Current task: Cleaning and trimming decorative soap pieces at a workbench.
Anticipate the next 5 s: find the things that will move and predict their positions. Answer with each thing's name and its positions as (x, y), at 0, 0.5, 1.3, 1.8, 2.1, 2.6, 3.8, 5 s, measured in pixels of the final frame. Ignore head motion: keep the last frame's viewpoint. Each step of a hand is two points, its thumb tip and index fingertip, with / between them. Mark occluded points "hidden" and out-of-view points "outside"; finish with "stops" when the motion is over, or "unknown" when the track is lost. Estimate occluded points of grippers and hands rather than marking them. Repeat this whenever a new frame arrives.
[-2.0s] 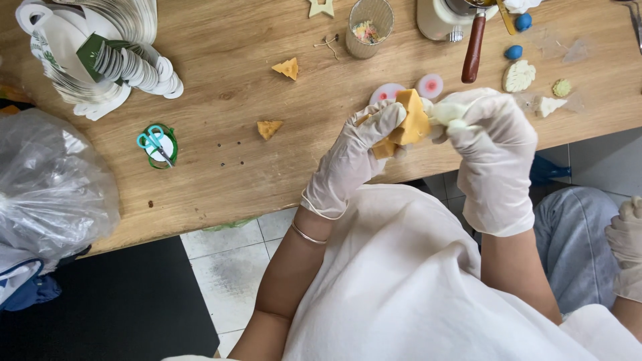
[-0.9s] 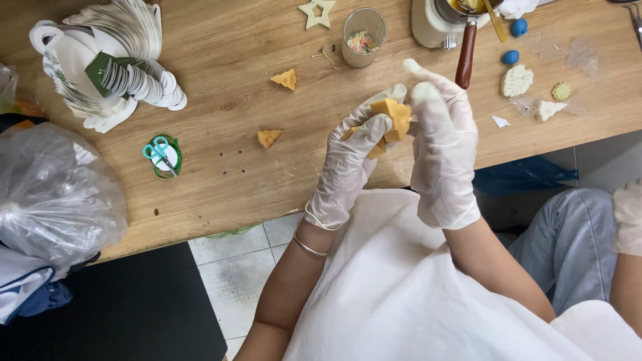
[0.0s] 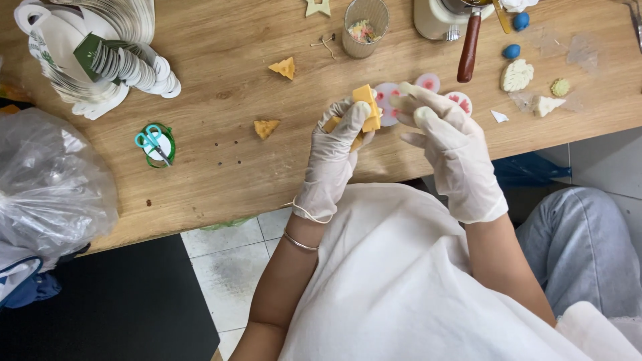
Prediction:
yellow tree-shaped soap: (367, 107) (374, 119) (516, 143) (481, 146) (512, 153) (392, 150) (383, 27) (376, 41)
yellow tree-shaped soap: (336, 126) (344, 126) (341, 139) (340, 145) (340, 145) (340, 145) hidden hidden
small white plastic scraper: (500, 116) (500, 116) (500, 116) (500, 116) (513, 135) hidden (396, 20) (400, 22)
left hand: (361, 108)/(362, 104) (369, 118)/(369, 114) (397, 143)/(353, 97) (473, 121)/(501, 142) (499, 125)/(522, 151) (382, 120)/(406, 148) outside/(386, 27) outside/(386, 17)
right hand: (418, 116)/(406, 89) (378, 138)/(385, 105) (492, 145)/(529, 123) (537, 129)/(542, 123) (497, 129)/(511, 133) (480, 131)/(467, 126) (403, 22)/(419, 23) (408, 20)/(414, 1)

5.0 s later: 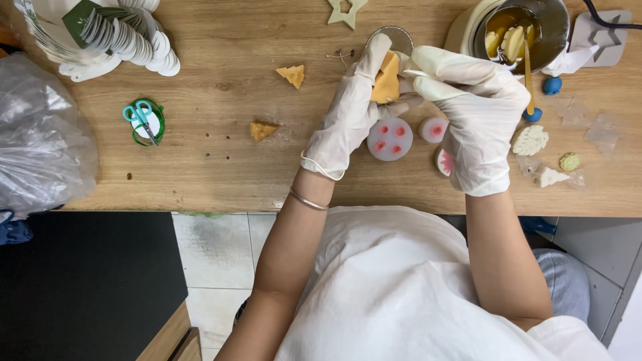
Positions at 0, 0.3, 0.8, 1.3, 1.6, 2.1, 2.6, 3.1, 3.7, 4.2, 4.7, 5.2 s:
yellow tree-shaped soap: (386, 79) (384, 78) (391, 74) (398, 73) (397, 75) (398, 73) (396, 80) (395, 80) (400, 69) (397, 73) (402, 74) (395, 75)
small white plastic scraper: (412, 73) (399, 86) (401, 86) (406, 70) (403, 69) (393, 90) (401, 73) hidden hidden hidden (421, 54) (422, 55)
left hand: (374, 33)/(403, 53) (369, 43)/(395, 59) (377, 39)/(413, 55) (385, 39)/(410, 56) (384, 41)/(413, 57) (386, 40)/(420, 56) (388, 42)/(417, 58) (388, 42)/(414, 56) (394, 41)/(421, 55) (399, 38)/(426, 54) (396, 39)/(412, 55) (396, 39)/(412, 54)
right hand: (420, 77)/(431, 59) (407, 95)/(413, 79) (406, 90)/(413, 68) (407, 79)/(423, 67) (403, 80)/(417, 72) (408, 98)/(411, 76) (407, 98)/(413, 80) (414, 89)/(415, 71) (416, 92)/(418, 87) (424, 90)/(422, 82) (428, 63)/(428, 49) (422, 79)/(424, 73)

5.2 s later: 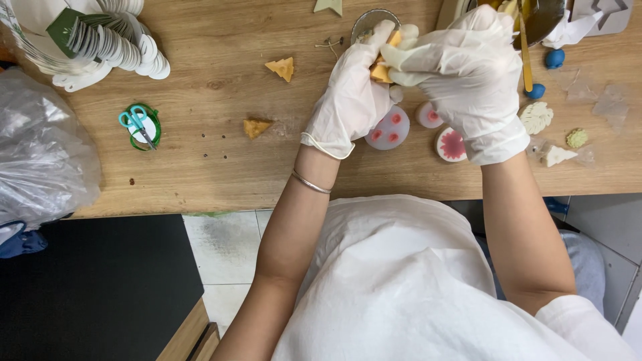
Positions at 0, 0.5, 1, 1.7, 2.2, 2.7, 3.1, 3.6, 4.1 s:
yellow tree-shaped soap: (384, 60) (388, 60) (384, 63) (379, 59) (378, 56) (378, 33) (378, 38) (390, 36) (389, 37)
small white plastic scraper: (406, 37) (407, 38) hidden hidden hidden (397, 56) (403, 55) (394, 61) (392, 58)
left hand: (383, 21)/(401, 36) (376, 27)/(395, 32) (374, 24)/(399, 30) (369, 21)/(398, 26) (366, 19)/(394, 22) outside/(388, 4) outside/(388, 3) outside/(407, 19) outside/(407, 23)
right hand: (411, 63)/(411, 56) (411, 44)/(410, 16) (422, 57)/(415, 53) (419, 71)/(419, 67) (417, 65)/(412, 67) (421, 49)/(421, 55) (420, 46)/(416, 39) (420, 60)/(421, 61) (423, 60)/(414, 65)

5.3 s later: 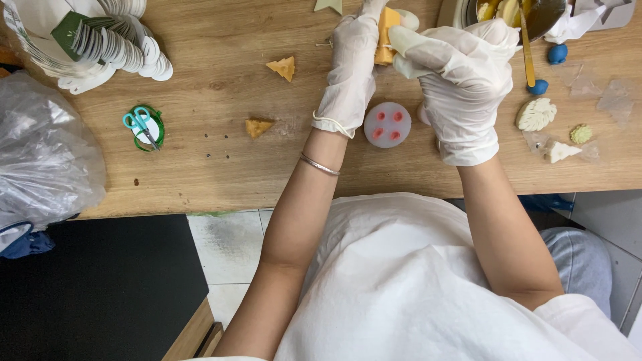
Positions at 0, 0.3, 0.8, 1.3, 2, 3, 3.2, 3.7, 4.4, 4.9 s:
yellow tree-shaped soap: (387, 35) (387, 36) (397, 43) (400, 47) (379, 39) (381, 2) (362, 1) (380, 17) (383, 20) (386, 24)
small white plastic scraper: (388, 46) (386, 45) (400, 51) (406, 40) hidden hidden hidden hidden hidden hidden
left hand: outside/(383, 17) outside/(383, 17) outside/(396, 24) outside/(407, 25) (383, 5)/(386, 16) (366, 18)/outside (359, 8)/outside (368, 12)/outside (365, 25)/(384, 17) (360, 22)/(390, 17)
right hand: (405, 51)/(401, 41) (408, 55)/(403, 45) (429, 56)/(420, 51) (419, 45)/(423, 33) (440, 22)/(460, 9) (373, 21)/(375, 20) (388, 28)/(386, 33) (407, 7)/outside (384, 39)/(385, 2) (411, 11)/outside

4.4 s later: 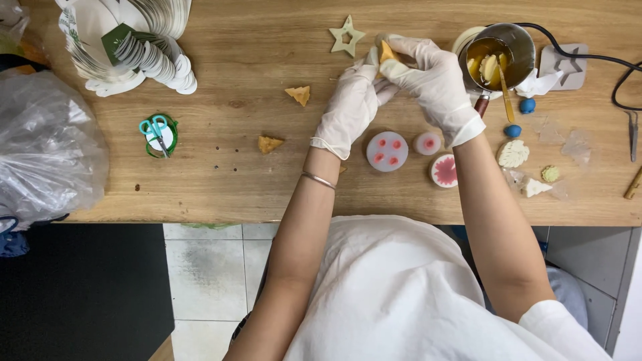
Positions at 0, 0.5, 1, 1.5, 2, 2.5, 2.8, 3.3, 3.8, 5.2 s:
yellow tree-shaped soap: (387, 54) (390, 55) (380, 52) (381, 56) (388, 58) (388, 58) (401, 61) (391, 72) (375, 81) hidden
left hand: (372, 58)/(385, 56) (371, 51)/(394, 51) (369, 52)/(380, 53) (363, 56)/(377, 55) (376, 62)/(382, 54) (397, 78)/(383, 50) (408, 86)/(385, 38) (411, 98)/(385, 59) (347, 97)/(377, 74) (405, 172)/(425, 164)
right hand: (391, 64)/(391, 38) (413, 43)/(410, 23) (389, 59)/(394, 46) (399, 41)/(396, 55) (410, 41)/(395, 59) (417, 30)/(391, 40) (425, 31)/(402, 41) (436, 44)/(410, 50) (373, 110)/(390, 73) unknown

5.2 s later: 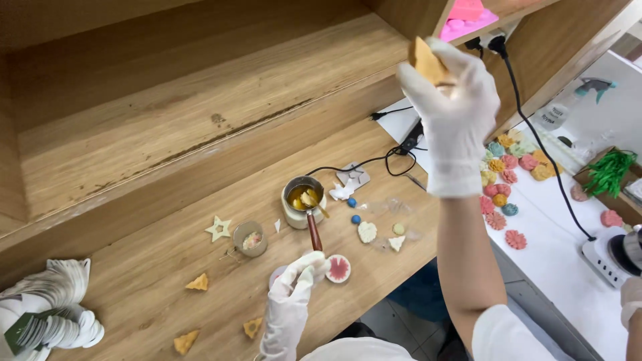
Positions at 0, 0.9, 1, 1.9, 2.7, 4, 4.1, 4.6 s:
yellow tree-shaped soap: (428, 62) (407, 28) (407, 28) (407, 28) (407, 28) (407, 28) (407, 28) hidden
yellow tree-shaped soap: (199, 283) (199, 283) (199, 283) (199, 246) (299, 166) (398, 26) (399, 26) hidden
left hand: (309, 270)/(319, 258) (401, 287)/(393, 274) (423, 297)/(416, 291) (233, 248)/(204, 227) (296, 270)/(265, 228) (318, 275)/(315, 260) (319, 276)/(316, 261) (247, 312)/(235, 296)
right hand: (403, 69)/(431, 45) (373, 210)/(376, 153) (382, 215)/(394, 157) (291, 257)/(288, 264) (333, 209)/(327, 195) (370, 51)/(407, 21) (371, 50)/(410, 23) (415, 72)/(407, 64)

